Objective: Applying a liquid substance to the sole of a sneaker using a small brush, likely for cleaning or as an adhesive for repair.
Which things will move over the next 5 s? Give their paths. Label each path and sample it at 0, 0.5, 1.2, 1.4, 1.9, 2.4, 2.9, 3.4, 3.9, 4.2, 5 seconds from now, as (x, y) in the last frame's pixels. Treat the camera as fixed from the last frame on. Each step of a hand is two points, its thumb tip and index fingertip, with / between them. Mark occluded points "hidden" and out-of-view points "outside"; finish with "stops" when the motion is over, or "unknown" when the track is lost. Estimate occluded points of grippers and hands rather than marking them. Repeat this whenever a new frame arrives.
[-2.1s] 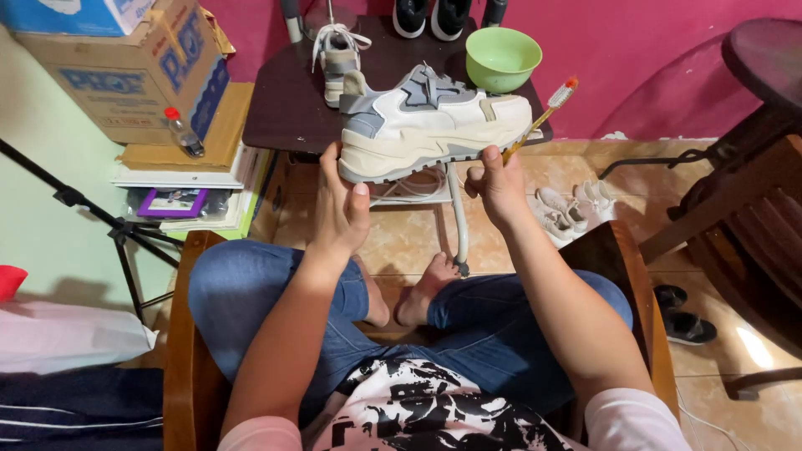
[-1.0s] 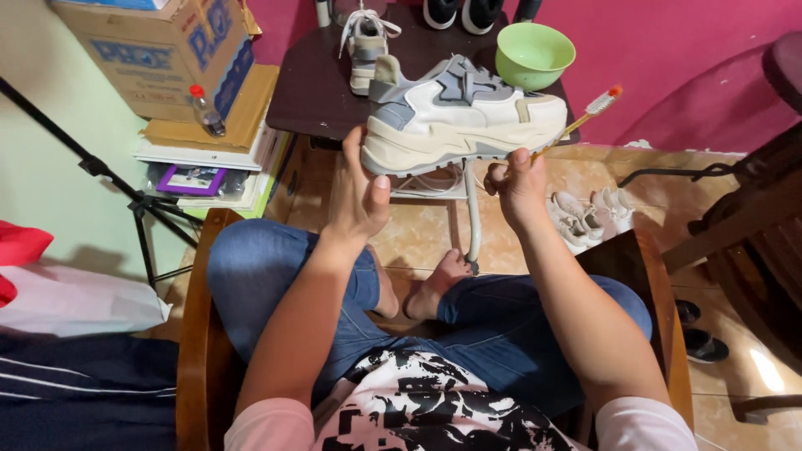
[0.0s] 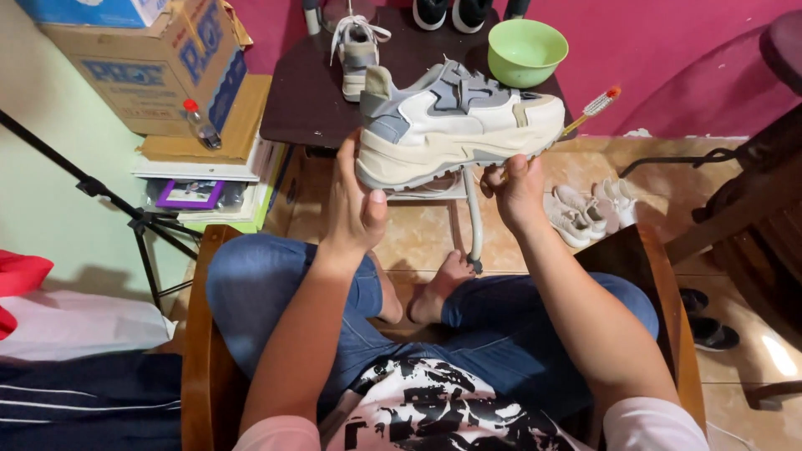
white and grey chunky sneaker: (457, 125) (455, 126) (460, 130) (459, 130) (440, 123) (448, 120) (459, 117) stops
yellow toothbrush with orange tip: (573, 125) (574, 129) (585, 136) (579, 133) (533, 138) (550, 137) (580, 138) stops
left hand: (383, 198)/(356, 131) (378, 199)/(351, 131) (378, 204)/(351, 126) (380, 205)/(352, 129) (389, 184)/(344, 117) (376, 177)/(347, 122) (375, 183)/(357, 127) (374, 186)/(356, 129) (376, 198)/(348, 132) stops
right hand: (521, 159)/(511, 129) (526, 160)/(508, 135) (528, 171)/(515, 139) (525, 167)/(509, 138) (510, 149)/(487, 152) (513, 152)/(495, 149) (530, 162)/(515, 129) stops

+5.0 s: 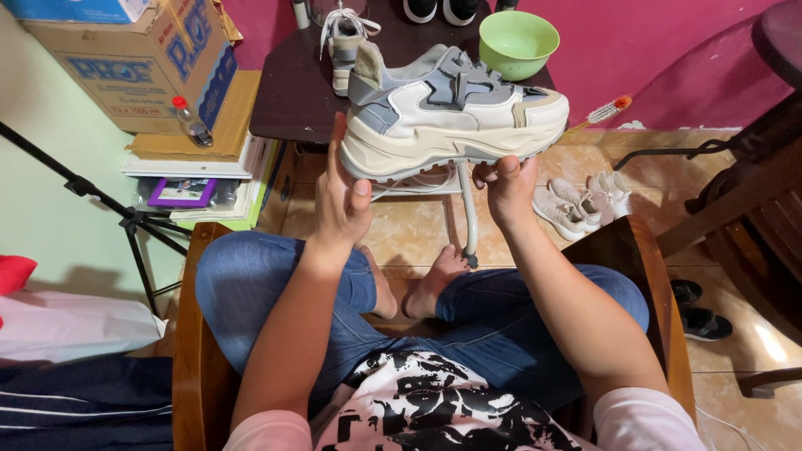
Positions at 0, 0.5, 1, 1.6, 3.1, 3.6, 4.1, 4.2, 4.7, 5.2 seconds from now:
yellow toothbrush with orange tip: (576, 128) (577, 127) (576, 126) (572, 125) (545, 125) (564, 127) (580, 132) (580, 144) (577, 119) (576, 117)
left hand: (363, 190)/(335, 126) (364, 192)/(338, 123) (364, 190)/(339, 122) (361, 179)/(339, 122) (362, 158)/(346, 133) (357, 163)/(340, 127) (380, 182)/(343, 131) (372, 180)/(337, 133) (368, 189)/(346, 138) (365, 179)/(349, 129)
right hand: (512, 160)/(507, 120) (517, 160)/(509, 118) (516, 158)/(511, 116) (513, 154)/(504, 127) (498, 138)/(493, 134) (501, 150)/(505, 126) (502, 158)/(502, 128) (505, 161)/(499, 134) (512, 149)/(506, 119) (515, 148)/(504, 118)

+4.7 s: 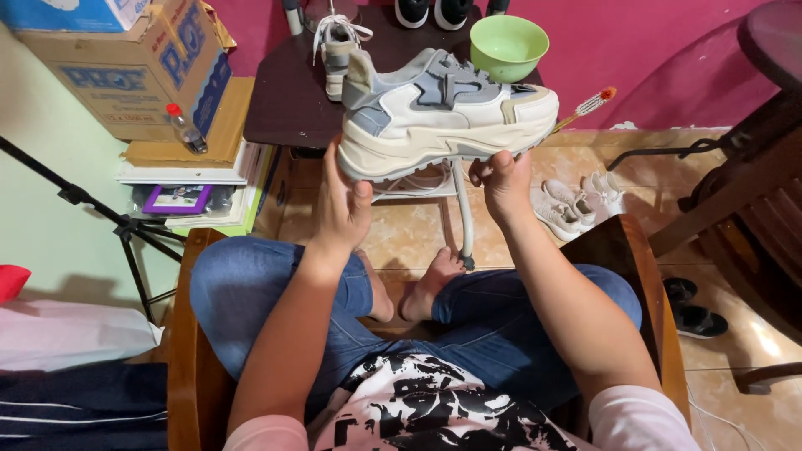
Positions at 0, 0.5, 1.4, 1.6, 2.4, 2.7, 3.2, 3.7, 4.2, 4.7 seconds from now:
white and grey chunky sneaker: (445, 115) (446, 114) (444, 112) (445, 111) (445, 105) (447, 104) (444, 102) (443, 101) (449, 100) (458, 99)
yellow toothbrush with orange tip: (566, 121) (566, 119) (561, 116) (566, 118) (564, 120) (567, 119) (567, 120) (566, 119) (576, 123) (586, 120)
left hand: (361, 193)/(339, 143) (358, 183)/(342, 134) (360, 182)/(343, 138) (361, 179)/(343, 136) (351, 157)/(343, 158) (353, 157)/(344, 158) (345, 153)/(338, 153) (348, 152)/(340, 153) (350, 152)/(329, 130) (348, 155)/(341, 136)
right hand: (503, 152)/(498, 122) (506, 150)/(495, 121) (505, 148)/(499, 119) (511, 149)/(505, 120) (504, 144)/(511, 116) (504, 143)/(513, 116) (500, 145)/(510, 122) (502, 141)/(512, 118) (498, 151)/(516, 123) (506, 148)/(520, 120)

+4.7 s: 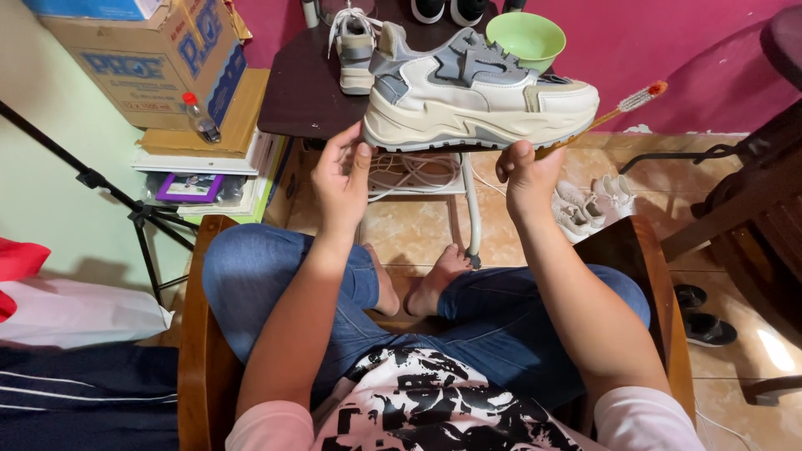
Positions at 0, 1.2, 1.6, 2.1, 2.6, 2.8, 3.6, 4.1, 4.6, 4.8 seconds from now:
white and grey chunky sneaker: (475, 94) (397, 97) (400, 97) (394, 97) (390, 95) (394, 97) (412, 108) (408, 107) (407, 110) (398, 101)
yellow toothbrush with orange tip: (603, 119) (484, 106) (429, 144) (430, 150) (423, 158) (445, 127) (421, 147) (432, 141) (439, 137) (463, 109)
left hand: (363, 147)/(358, 128) (391, 151)/(351, 127) (386, 158)/(351, 131) (383, 158)/(348, 133) (393, 160)/(346, 134) (387, 158)/(344, 133) (402, 166)/(356, 138) (398, 166)/(353, 138) (397, 164)/(355, 136) (379, 161)/(342, 132)
right hand: (521, 145)/(535, 118) (497, 128)/(477, 136) (451, 161)/(444, 151) (456, 166)/(452, 156) (450, 166)/(442, 155) (470, 148)/(464, 135) (439, 164)/(438, 156) (452, 158)/(448, 148) (458, 152)/(454, 141) (479, 137)/(478, 123)

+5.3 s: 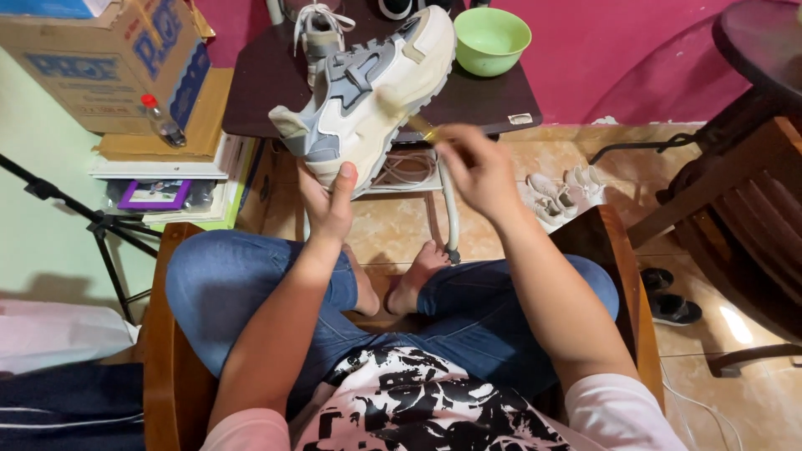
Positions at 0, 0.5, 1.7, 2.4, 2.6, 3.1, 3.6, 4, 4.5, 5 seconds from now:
white and grey chunky sneaker: (368, 98) (381, 102) (387, 104) (371, 97) (371, 97) (369, 95) (354, 88) (343, 86) (346, 89) (354, 89)
yellow toothbrush with orange tip: (417, 123) (446, 94) (479, 79) (495, 73) (492, 73) (488, 74) (454, 95) (449, 102) (465, 94) (458, 102)
left hand: (351, 163)/(313, 130) (367, 173)/(318, 133) (380, 183)/(324, 138) (335, 164)/(298, 123) (329, 163)/(297, 125) (326, 162)/(302, 124) (320, 159)/(297, 124) (311, 158)/(291, 127) (315, 160)/(286, 128) (322, 162)/(284, 127)
right hand: (436, 145)/(434, 133) (459, 131)/(459, 113) (493, 112)/(492, 98) (506, 104)/(505, 91) (504, 105)/(503, 92) (496, 110)/(497, 96) (467, 125)/(468, 108) (467, 127)/(466, 112) (481, 122)/(481, 107) (475, 127)/(477, 114)

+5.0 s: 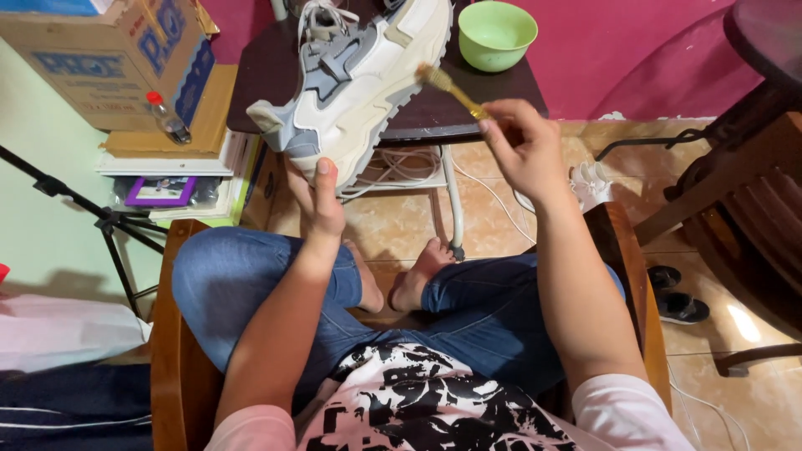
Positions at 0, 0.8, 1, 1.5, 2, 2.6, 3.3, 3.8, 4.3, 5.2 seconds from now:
white and grey chunky sneaker: (358, 85) (380, 103) (380, 100) (360, 89) stops
yellow toothbrush with orange tip: (462, 98) (426, 117) (463, 84) (400, 147) (402, 153) (425, 125) (463, 85) (380, 177) (409, 135) (450, 98)
left hand: (326, 158)/(288, 123) (357, 164)/(315, 126) (353, 162)/(316, 126) (329, 147)/(298, 123) (325, 148)/(296, 126) (334, 148)/(301, 124) (329, 156)/(295, 126) (319, 161)/(299, 133) (328, 157)/(299, 125) (334, 153)/(297, 127)
right hand: (480, 123)/(482, 109) (449, 143)/(448, 127) (482, 118)/(483, 104) (423, 167)/(417, 155) (432, 168)/(425, 157) (452, 151)/(446, 134) (483, 116)/(483, 102) (408, 194)/(404, 178) (435, 159)/(431, 143) (470, 131)/(467, 113)

